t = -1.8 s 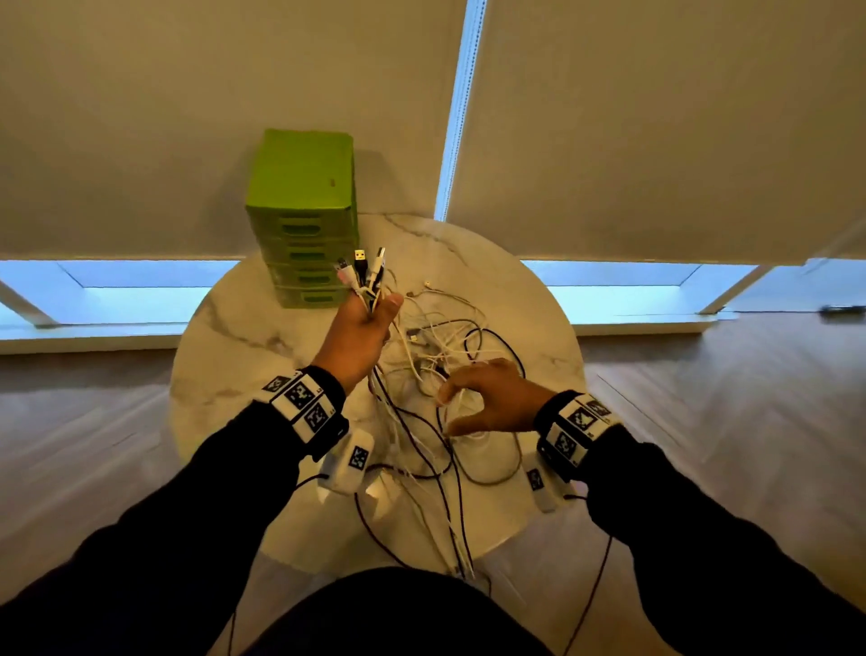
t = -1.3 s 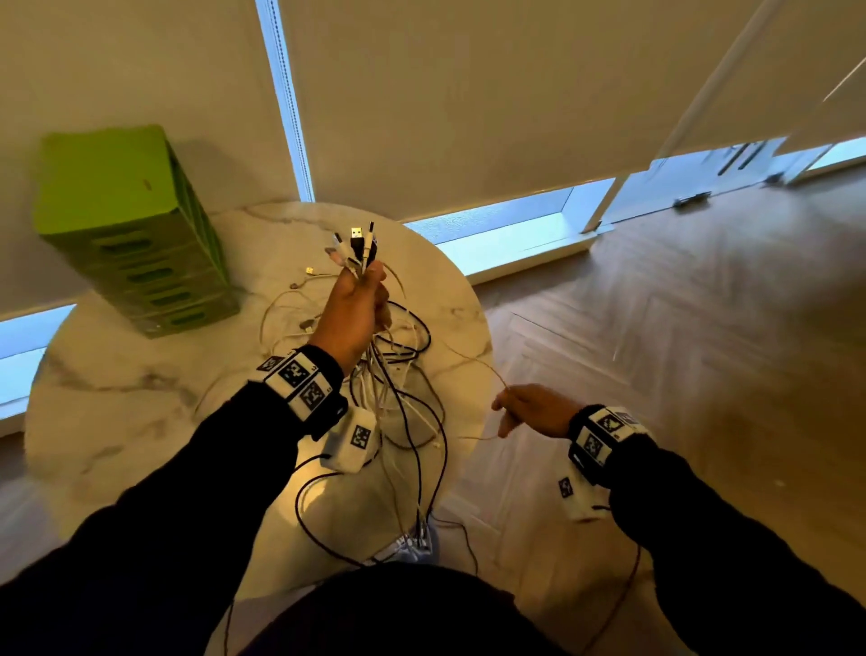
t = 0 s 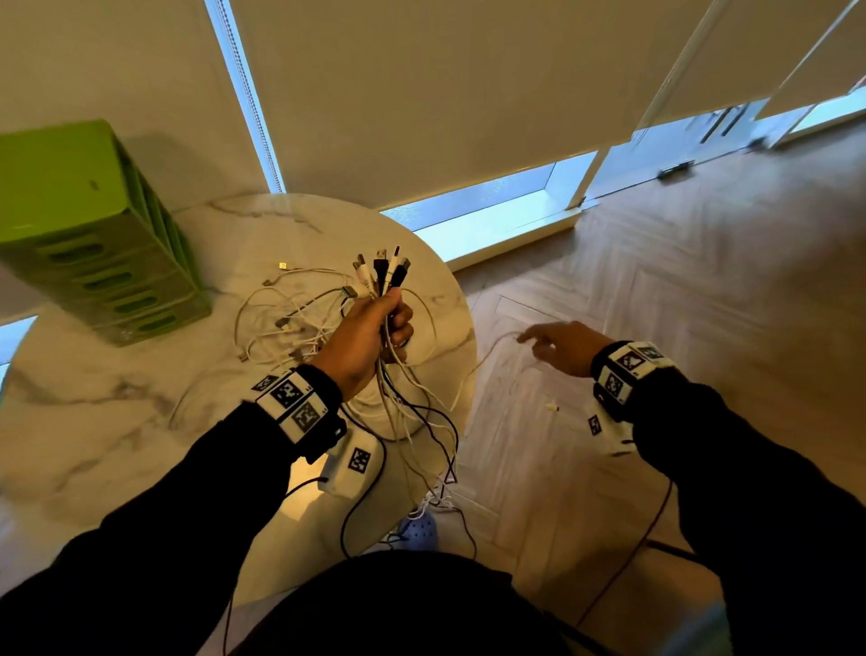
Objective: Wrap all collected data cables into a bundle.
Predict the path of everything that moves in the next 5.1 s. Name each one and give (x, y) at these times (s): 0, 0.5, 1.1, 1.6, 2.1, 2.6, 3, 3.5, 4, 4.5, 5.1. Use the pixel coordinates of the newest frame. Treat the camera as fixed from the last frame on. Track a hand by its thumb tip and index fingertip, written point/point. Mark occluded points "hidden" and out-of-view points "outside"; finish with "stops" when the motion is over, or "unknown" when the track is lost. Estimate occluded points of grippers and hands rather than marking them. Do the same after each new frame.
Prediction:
bunch of data cables: (387, 372) (417, 376) (412, 373) (329, 308) (273, 354) (253, 361) (255, 366) (266, 367) (262, 346) (268, 379) (175, 387)
grey cable: (407, 430) (407, 430) (407, 430) (407, 430) (407, 430) (308, 349) (294, 336) (294, 336) (233, 220) (242, 335) (221, 325)
left hand: (397, 289)/(394, 315) (429, 290)/(436, 309) (433, 300)/(419, 330) (304, 269)/(292, 275) (256, 288)/(230, 282) (236, 294)/(215, 297) (236, 300)/(226, 303) (247, 304)/(249, 301) (238, 287)/(227, 301) (214, 306)/(243, 313) (43, 299)/(96, 320)
right hand: (532, 350)/(517, 336) (446, 364)/(442, 378) (390, 411)/(381, 384) (402, 335)/(424, 345) (324, 463)/(308, 391) (321, 354)/(327, 354) (303, 306)/(294, 302) (314, 298)/(320, 289) (261, 246)/(256, 241) (254, 349)/(261, 348) (302, 309)/(329, 325)

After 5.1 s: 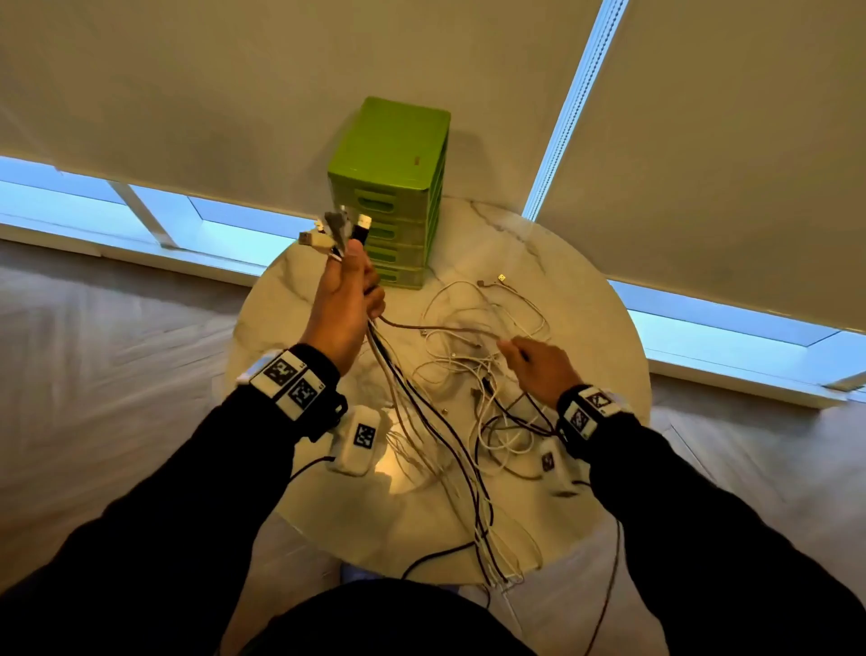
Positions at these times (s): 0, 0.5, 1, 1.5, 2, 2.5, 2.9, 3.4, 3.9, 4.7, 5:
bunch of data cables: (382, 352) (414, 366) (359, 330) (396, 369) (355, 345) (368, 364) (476, 390) (543, 424) (554, 440) (545, 421) (520, 358)
grey cable: (447, 330) (419, 325) (424, 334) (422, 336) (426, 331) (416, 347) (532, 351) (662, 444) (584, 470) hidden hidden
left hand: (351, 239)/(369, 271) (400, 274)/(424, 305) (337, 209)/(353, 238) (432, 276)/(422, 309) (346, 235)/(361, 256) (372, 254)/(379, 267) (528, 293)/(532, 302) (607, 315)/(601, 342) (613, 355)/(602, 381) (605, 330)/(596, 376) (534, 266)/(526, 306)
right hand: (500, 341)/(512, 369) (415, 338)/(418, 362) (494, 361)/(497, 390) (426, 315)/(426, 334) (466, 385)/(471, 395) (488, 366)/(475, 363) (492, 390)/(491, 377) (684, 481)/(674, 475) (572, 458)/(568, 449) (490, 467)/(486, 467) (587, 438)/(599, 443)

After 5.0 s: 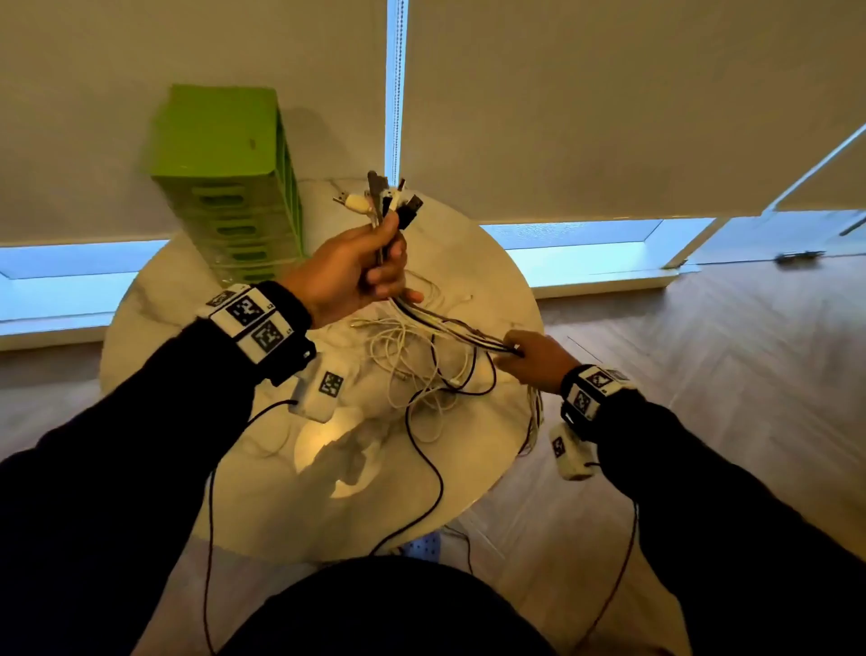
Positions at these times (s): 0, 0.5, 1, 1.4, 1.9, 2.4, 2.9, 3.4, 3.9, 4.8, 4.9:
bunch of data cables: (413, 308) (379, 351) (353, 382) (327, 385) (308, 389) (306, 387) (303, 392) (255, 400) (270, 381) (242, 392) (239, 394)
black cable: (433, 390) (433, 390) (433, 390) (381, 329) (400, 362) (404, 384) (323, 273) (376, 330) (384, 345) (371, 304) (371, 304)
left hand: (394, 216)/(397, 254) (367, 228)/(374, 245) (326, 269)/(330, 304) (294, 275)/(305, 311) (271, 279)/(276, 317) (271, 282)/(264, 321) (271, 285)/(262, 325) (215, 293)/(215, 333) (241, 279)/(239, 314) (215, 294)/(209, 327) (210, 296)/(206, 330)
right hand: (494, 361)/(504, 362) (405, 457)/(404, 421) (439, 434)/(426, 437) (383, 323)/(389, 326) (408, 376)/(381, 361) (445, 474)/(438, 466) (356, 288)/(353, 286) (438, 353)/(442, 339) (346, 443)/(335, 434) (343, 354)/(322, 326) (316, 385)/(303, 359)

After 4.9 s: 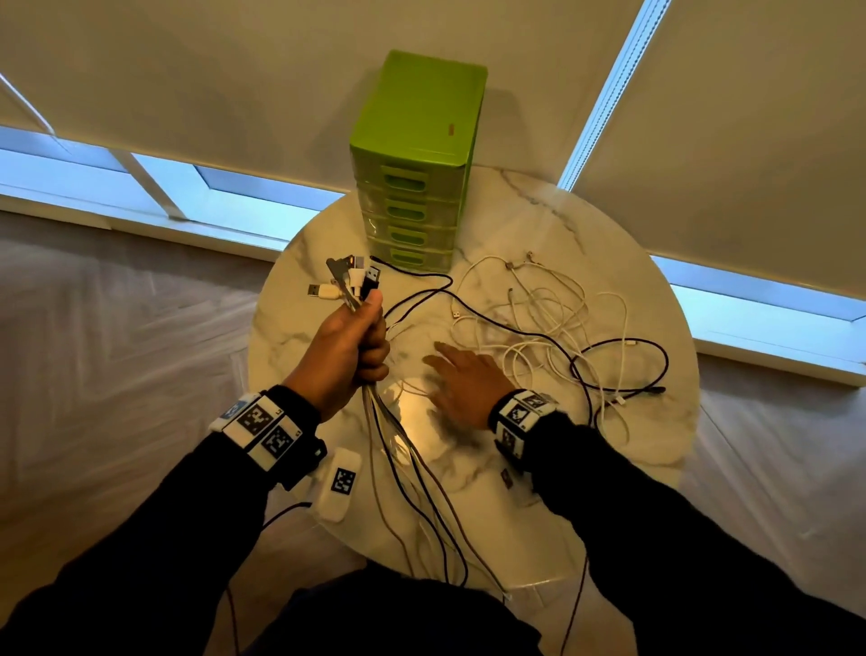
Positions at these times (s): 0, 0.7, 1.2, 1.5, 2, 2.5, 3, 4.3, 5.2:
bunch of data cables: (374, 402) (393, 368) (399, 366) (416, 370) (395, 397) (411, 396) (413, 387) (351, 342) (383, 352)
white USB cable: (541, 352) (541, 352) (508, 308) (505, 312) (448, 382) (439, 308) (426, 347) (428, 331) (440, 310)
left hand: (376, 293)/(363, 327) (414, 280)/(397, 305) (413, 277)/(400, 299) (438, 280)/(426, 297) (418, 306)/(409, 320) (414, 290)/(406, 286) (381, 276)/(408, 286) (314, 210)/(334, 244) (409, 275)/(437, 303)
right hand: (434, 393)/(427, 360) (448, 305)/(465, 308) (521, 231)/(521, 242) (501, 245)/(507, 256) (435, 318)/(441, 329) (449, 306)/(443, 322) (438, 343)/(444, 375) (465, 351)/(474, 372) (435, 299)/(438, 309)

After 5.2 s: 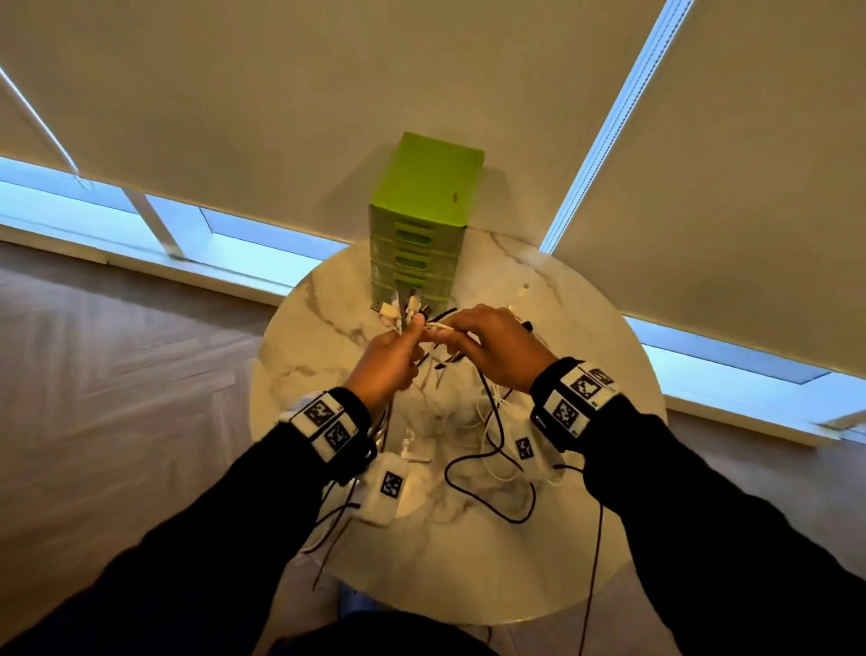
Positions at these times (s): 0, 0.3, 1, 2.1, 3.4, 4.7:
bunch of data cables: (392, 379) (381, 373) (351, 381) (702, 501) (731, 489) (781, 562)
white USB cable: (453, 338) (443, 351) (467, 332) (861, 470) (760, 519) hidden
left hand: (420, 312)/(442, 339) (413, 301)/(422, 305) (378, 285)/(378, 297) (802, 419)/(807, 451) (777, 411)/(787, 443) outside/(850, 560)
right hand: (441, 334)/(442, 344) (451, 373)/(456, 375) (477, 359)/(472, 319) outside/(857, 517) (787, 503)/(772, 492) (763, 525)/(740, 538)

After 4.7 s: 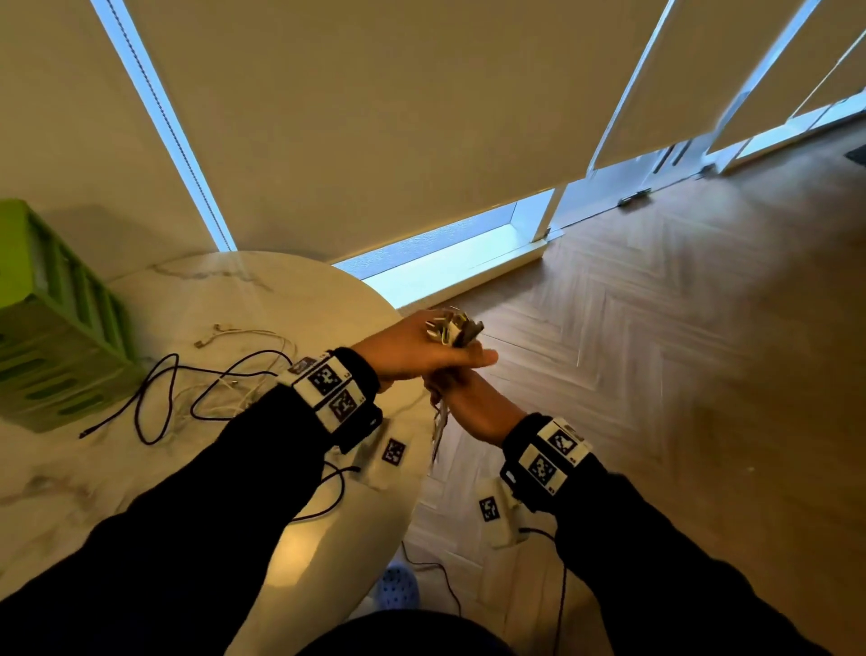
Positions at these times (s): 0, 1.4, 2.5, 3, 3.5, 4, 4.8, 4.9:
bunch of data cables: (444, 385) (501, 372) (349, 324) (214, 410) (195, 402) (198, 419) (186, 434) (175, 441)
thin beige cable: (253, 333) (253, 333) (253, 333) (253, 333) (236, 328) (249, 327) (249, 372) (248, 377)
left hand: (492, 351)/(470, 350) (521, 302)/(541, 334) (331, 300)/(365, 315) (178, 351)/(174, 366) (166, 349)/(152, 362) (169, 364)/(160, 381) (154, 369)/(179, 382) (138, 382)/(171, 403)
right hand: (429, 367)/(422, 388) (478, 377)/(485, 390) (363, 333)/(355, 354) (238, 380)/(219, 403) (251, 332)/(249, 320) (253, 317)/(253, 317) (177, 402)/(182, 406) (175, 416)/(175, 415)

